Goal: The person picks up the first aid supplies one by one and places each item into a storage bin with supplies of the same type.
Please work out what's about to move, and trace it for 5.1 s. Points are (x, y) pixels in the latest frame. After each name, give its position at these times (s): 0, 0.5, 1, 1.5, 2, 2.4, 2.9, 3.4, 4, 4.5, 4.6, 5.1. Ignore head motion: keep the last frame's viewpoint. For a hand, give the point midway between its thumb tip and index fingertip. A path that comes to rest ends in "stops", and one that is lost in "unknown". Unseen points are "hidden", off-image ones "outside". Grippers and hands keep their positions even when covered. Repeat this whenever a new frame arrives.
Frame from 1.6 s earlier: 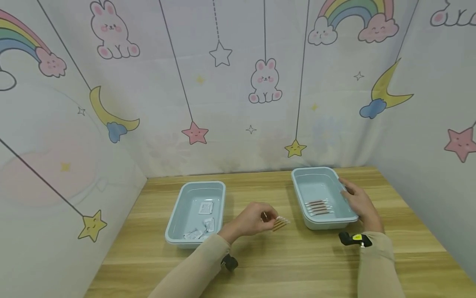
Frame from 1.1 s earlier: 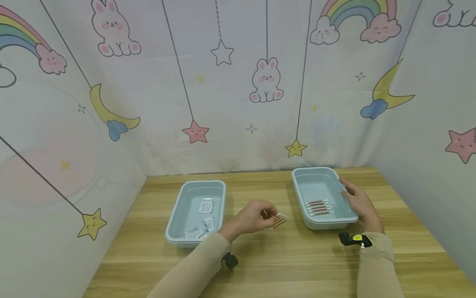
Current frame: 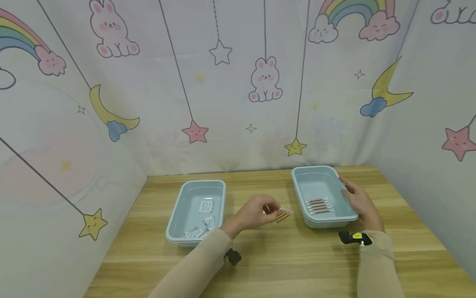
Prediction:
pack of brown cotton swabs: (282, 215) (285, 215) (286, 213) (289, 211) (292, 211) (295, 209) (297, 209) (300, 208) (304, 205) (307, 204) stops
left hand: (274, 212) (276, 211) (278, 209) (281, 208) (284, 207) (287, 206) (289, 205) (291, 204) (295, 202) (298, 199) stops

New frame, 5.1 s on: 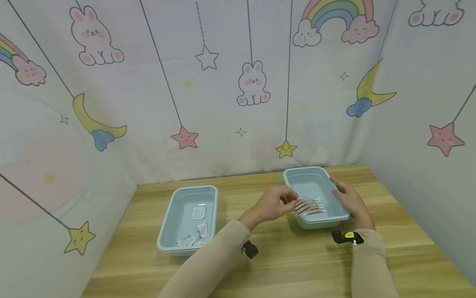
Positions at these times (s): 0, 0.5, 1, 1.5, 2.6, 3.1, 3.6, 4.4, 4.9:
pack of brown cotton swabs: (301, 206) (300, 215) (274, 248) (274, 248) (274, 248) (274, 248) (274, 248) (274, 248) (279, 252)
left hand: (292, 201) (296, 199) (293, 200) (293, 201) (288, 221) (283, 224) (279, 231) (278, 237) (278, 243)

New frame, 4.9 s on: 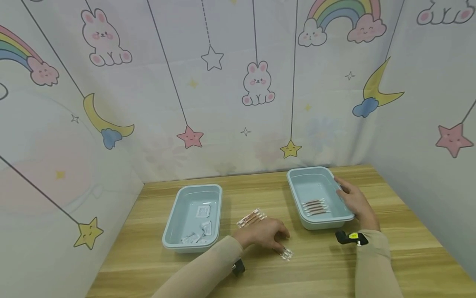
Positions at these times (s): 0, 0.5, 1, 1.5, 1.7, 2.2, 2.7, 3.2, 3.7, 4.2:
pack of brown cotton swabs: (283, 251) (284, 251) (282, 251) (286, 243) (287, 240) (291, 228) (295, 218) (299, 213) (302, 211) (305, 210)
light blue plastic bin: hidden (320, 197) (320, 197) (320, 197) (320, 197) (320, 197) (320, 197) (320, 197) (315, 198) (310, 198)
left hand: (281, 242) (279, 247) (278, 246) (282, 238) (283, 236) (289, 224) (292, 214) (294, 208) stops

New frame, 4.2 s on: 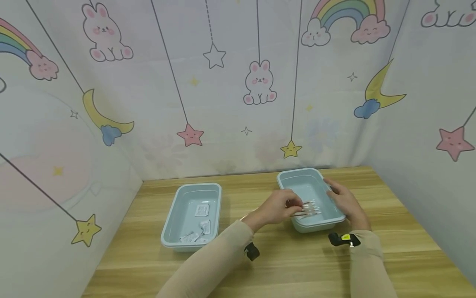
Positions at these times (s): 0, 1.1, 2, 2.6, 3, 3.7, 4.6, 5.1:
left hand: (297, 207) (303, 206) (302, 205) (298, 204) (287, 205) (271, 209) (259, 212) (254, 215)

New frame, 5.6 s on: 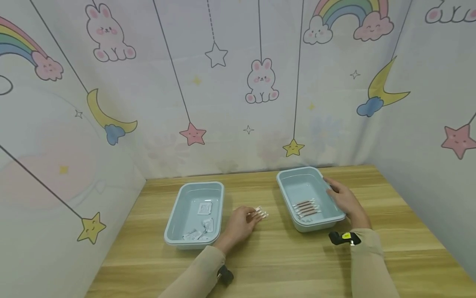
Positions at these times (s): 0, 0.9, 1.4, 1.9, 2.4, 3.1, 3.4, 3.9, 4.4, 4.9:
pack of brown cotton swabs: (256, 215) (256, 217) (255, 218) (256, 224) (259, 222) (265, 208) (271, 203) (280, 198) (284, 196) (291, 193)
left hand: (253, 214) (250, 219) (249, 221) (249, 223) (251, 220) (257, 207) (263, 202) (273, 197) (277, 196) (281, 193)

